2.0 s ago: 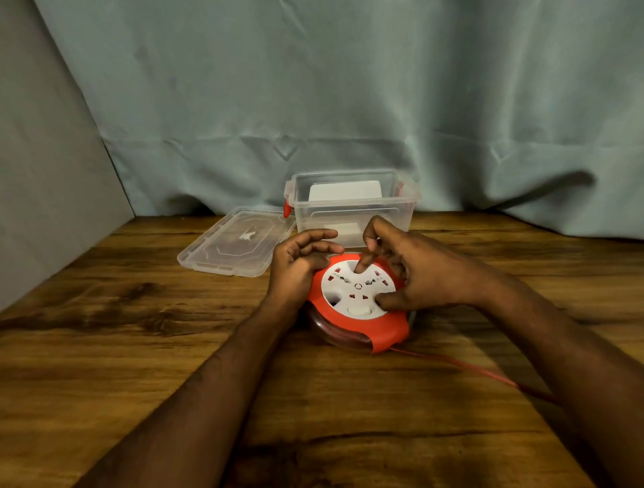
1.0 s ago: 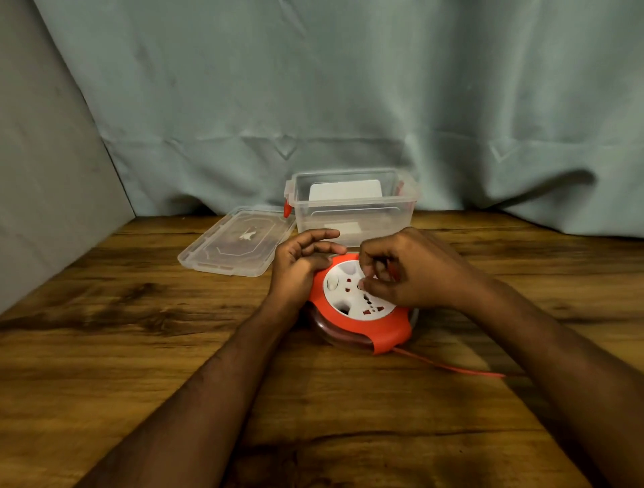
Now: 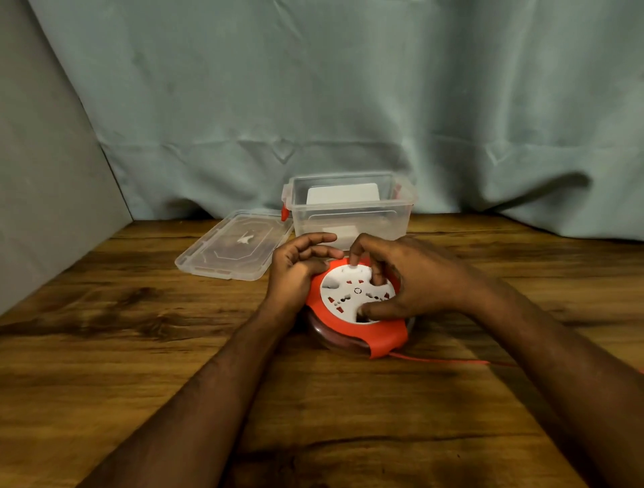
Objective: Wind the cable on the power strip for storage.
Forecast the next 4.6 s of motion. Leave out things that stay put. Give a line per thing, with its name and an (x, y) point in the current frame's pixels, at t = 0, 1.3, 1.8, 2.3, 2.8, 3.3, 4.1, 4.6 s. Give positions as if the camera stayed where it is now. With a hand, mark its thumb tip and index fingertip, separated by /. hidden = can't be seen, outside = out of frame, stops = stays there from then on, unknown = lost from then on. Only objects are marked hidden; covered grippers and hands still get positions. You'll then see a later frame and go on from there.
right hand: (358, 316)/(351, 264) (377, 311)/(349, 257) (362, 318)/(360, 266) (351, 313)/(380, 288) (342, 307)/(380, 292) (382, 301)/(335, 247) (370, 315)/(345, 242) (354, 313)/(384, 287)

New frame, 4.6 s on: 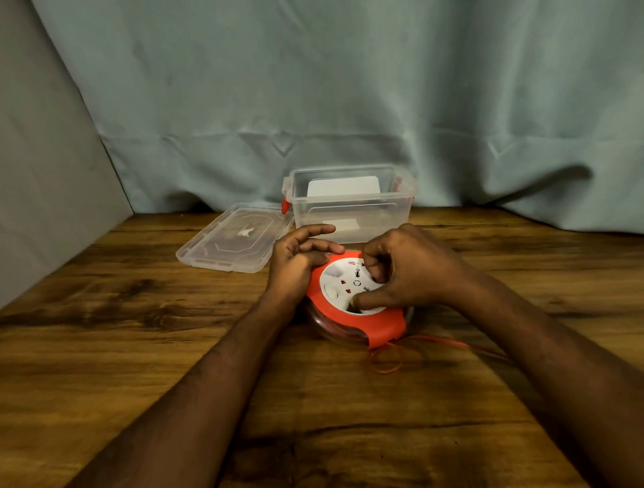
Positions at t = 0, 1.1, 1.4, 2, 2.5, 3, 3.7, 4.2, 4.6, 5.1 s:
red and white extension cord reel: (358, 297) (360, 296) (361, 297) (360, 297) (343, 282) (331, 275) (352, 295) (357, 316) (357, 317) (363, 312)
left hand: (320, 259)/(330, 230) (321, 258)/(332, 231) (322, 260)/(334, 231) (325, 256)/(332, 232) (311, 246)/(305, 222) (291, 242)/(289, 229) (322, 256)/(320, 227) (341, 263)/(344, 235) stops
right hand: (354, 304)/(383, 278) (380, 297)/(366, 256) (368, 309)/(375, 252) (345, 305)/(377, 285) (381, 248)/(388, 260) (369, 311)/(360, 313) (380, 272)/(363, 244) (376, 306)/(325, 255) (377, 315)/(339, 242) (362, 327)/(365, 277)

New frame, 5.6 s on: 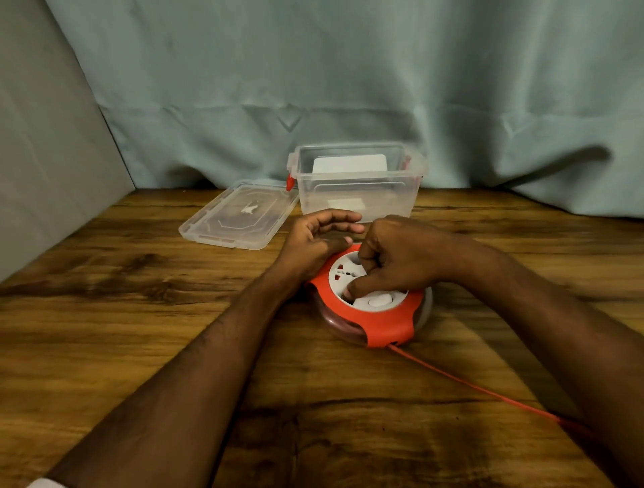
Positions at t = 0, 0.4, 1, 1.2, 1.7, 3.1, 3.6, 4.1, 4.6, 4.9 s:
right hand: (345, 292)/(380, 280) (393, 291)/(357, 257) (374, 303)/(389, 265) (369, 300)/(398, 270) (378, 291)/(415, 261) (380, 304)/(387, 258) (339, 285)/(388, 288) (387, 285)/(363, 254) (371, 310)/(369, 243) (344, 292)/(392, 286)

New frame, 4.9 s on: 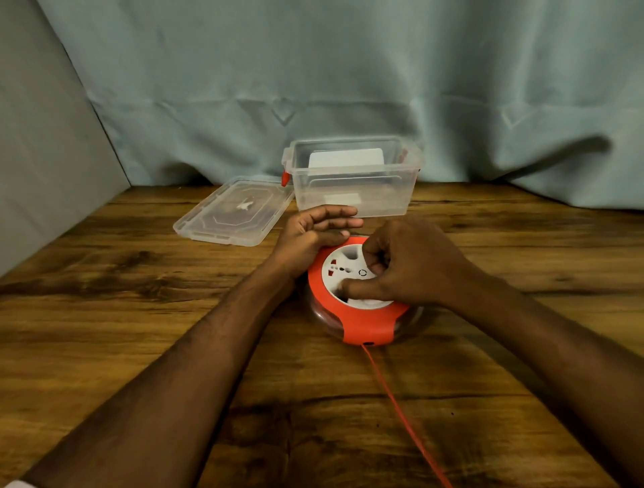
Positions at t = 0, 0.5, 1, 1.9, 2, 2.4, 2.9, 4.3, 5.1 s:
left hand: (342, 241)/(350, 216) (341, 241)/(351, 216) (344, 241)/(352, 216) (339, 240)/(350, 216) (341, 239)/(351, 216) (345, 242)/(354, 216) (347, 244)/(358, 216) (351, 247)/(362, 223) (349, 245)/(361, 220)
right hand: (338, 288)/(386, 281) (384, 282)/(354, 243) (382, 293)/(352, 221) (358, 273)/(360, 261) (376, 271)/(358, 239) (381, 281)/(351, 223) (370, 304)/(363, 236) (384, 295)/(341, 229) (356, 310)/(385, 283)

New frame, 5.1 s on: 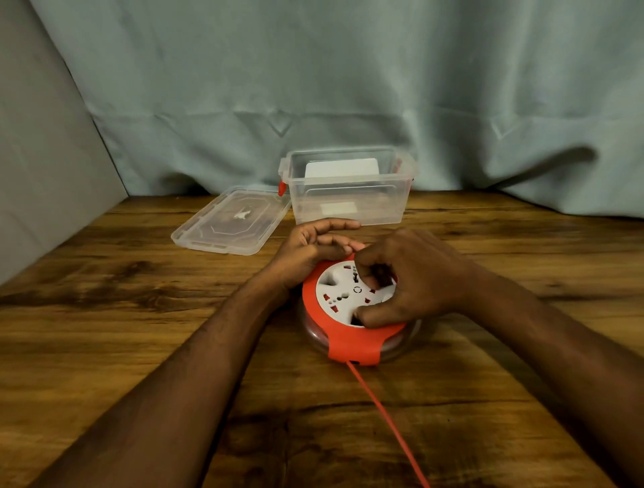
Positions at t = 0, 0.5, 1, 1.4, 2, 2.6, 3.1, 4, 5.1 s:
right hand: (352, 317)/(380, 291) (338, 298)/(365, 288) (377, 302)/(335, 242) (372, 312)/(351, 251) (346, 317)/(382, 292) (352, 296)/(359, 284) (379, 297)/(330, 246) (360, 324)/(346, 256) (378, 303)/(351, 256)

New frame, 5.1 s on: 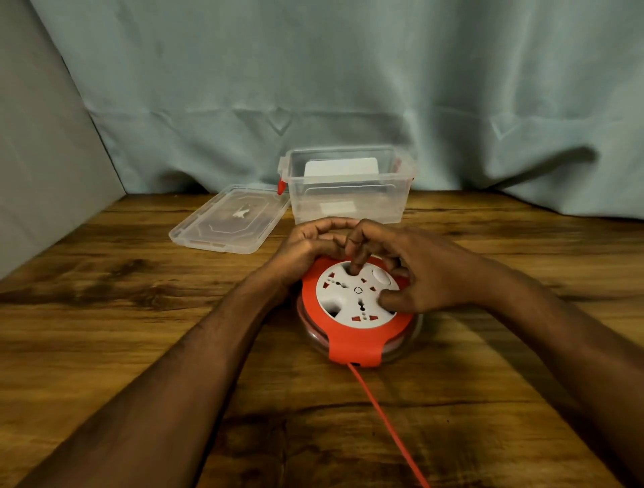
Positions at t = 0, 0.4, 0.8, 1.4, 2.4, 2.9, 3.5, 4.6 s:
left hand: (341, 253)/(358, 227) (343, 255)/(359, 222) (340, 254)/(358, 224) (338, 255)/(356, 218) (337, 256)/(355, 221) (339, 251)/(350, 211) (338, 258)/(355, 224) (339, 257)/(353, 220)
right hand: (378, 303)/(350, 255) (371, 316)/(366, 253) (351, 318)/(394, 287) (378, 296)/(363, 263) (351, 317)/(398, 289) (374, 289)/(346, 264) (382, 303)/(345, 227) (323, 290)/(374, 298)

